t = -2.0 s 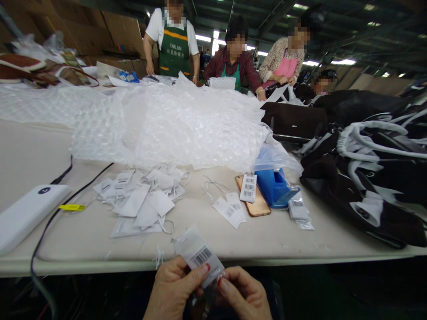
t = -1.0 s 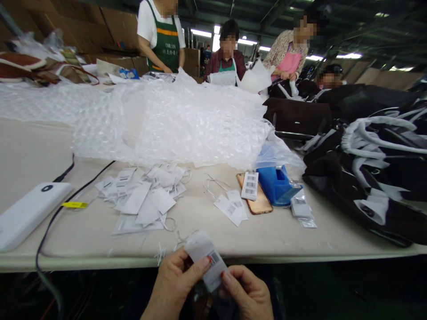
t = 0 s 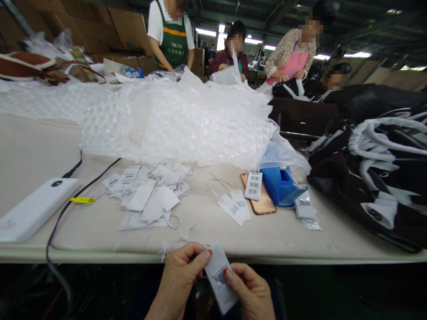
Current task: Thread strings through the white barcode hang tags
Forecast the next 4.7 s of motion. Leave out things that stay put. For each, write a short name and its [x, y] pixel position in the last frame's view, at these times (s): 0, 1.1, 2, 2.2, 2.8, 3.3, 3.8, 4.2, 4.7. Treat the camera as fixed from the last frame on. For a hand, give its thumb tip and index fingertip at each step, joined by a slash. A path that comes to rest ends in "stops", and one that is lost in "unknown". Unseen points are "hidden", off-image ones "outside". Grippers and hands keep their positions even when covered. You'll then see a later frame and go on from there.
white barcode hang tag with string: [220, 278] [219, 296] [213, 301] [213, 299] [219, 293] [219, 296] [217, 295] [216, 301] [217, 311]
left hand: [212, 250]/[209, 261] [211, 299]/[222, 263] [201, 311]/[218, 270] [199, 311]/[220, 267] [215, 276]/[216, 264] [212, 262]/[216, 269] [213, 260]/[214, 270] [212, 266]/[213, 279] [222, 269]/[212, 277]
right hand: [226, 271]/[224, 276] [222, 280]/[222, 286] [218, 283]/[219, 290] [219, 281]/[219, 288] [222, 273]/[221, 278] [223, 272]/[222, 279] [220, 274]/[219, 280] stops

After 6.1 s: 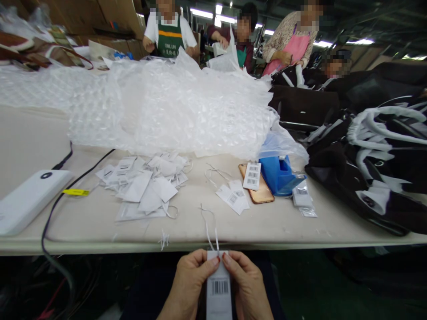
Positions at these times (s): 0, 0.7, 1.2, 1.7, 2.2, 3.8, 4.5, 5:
left hand: [222, 258]/[217, 267] [222, 254]/[221, 258] [219, 257]/[220, 260] [226, 268]/[228, 269] [228, 274]/[232, 274] unknown
right hand: [224, 256]/[222, 260] [227, 257]/[228, 263] [225, 259]/[227, 264] [229, 269]/[231, 269] [232, 280]/[232, 270] [307, 167]/[304, 173] [310, 177]/[306, 183] [289, 198]/[291, 204]

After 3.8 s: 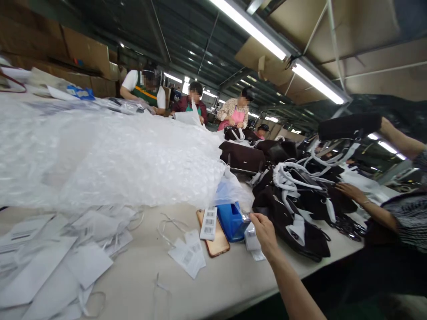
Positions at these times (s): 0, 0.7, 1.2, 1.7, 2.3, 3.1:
right hand: [249, 212]/[249, 217] [252, 221]/[251, 227] [238, 246]/[241, 252] outside outside outside

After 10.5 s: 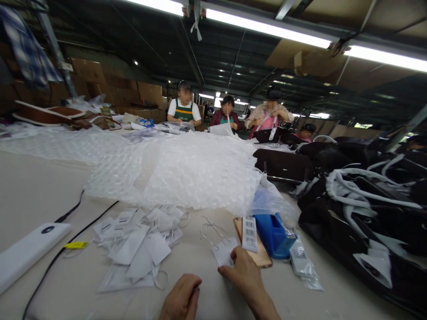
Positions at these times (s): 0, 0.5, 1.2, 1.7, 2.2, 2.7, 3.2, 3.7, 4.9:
small clear plastic bag: hidden hidden [248, 198] [248, 198] [251, 203] [225, 247] [203, 249] [205, 250] [205, 247]
left hand: [199, 289]/[204, 285] [197, 270]/[201, 269] [241, 201]/[245, 192] unknown
right hand: [229, 265]/[232, 260] [236, 267]/[236, 268] [268, 253]/[262, 251] [254, 212]/[251, 208] [257, 209]/[253, 207] [240, 242]/[237, 245] [213, 268]/[216, 286] [216, 277]/[219, 291] [220, 265]/[223, 280]

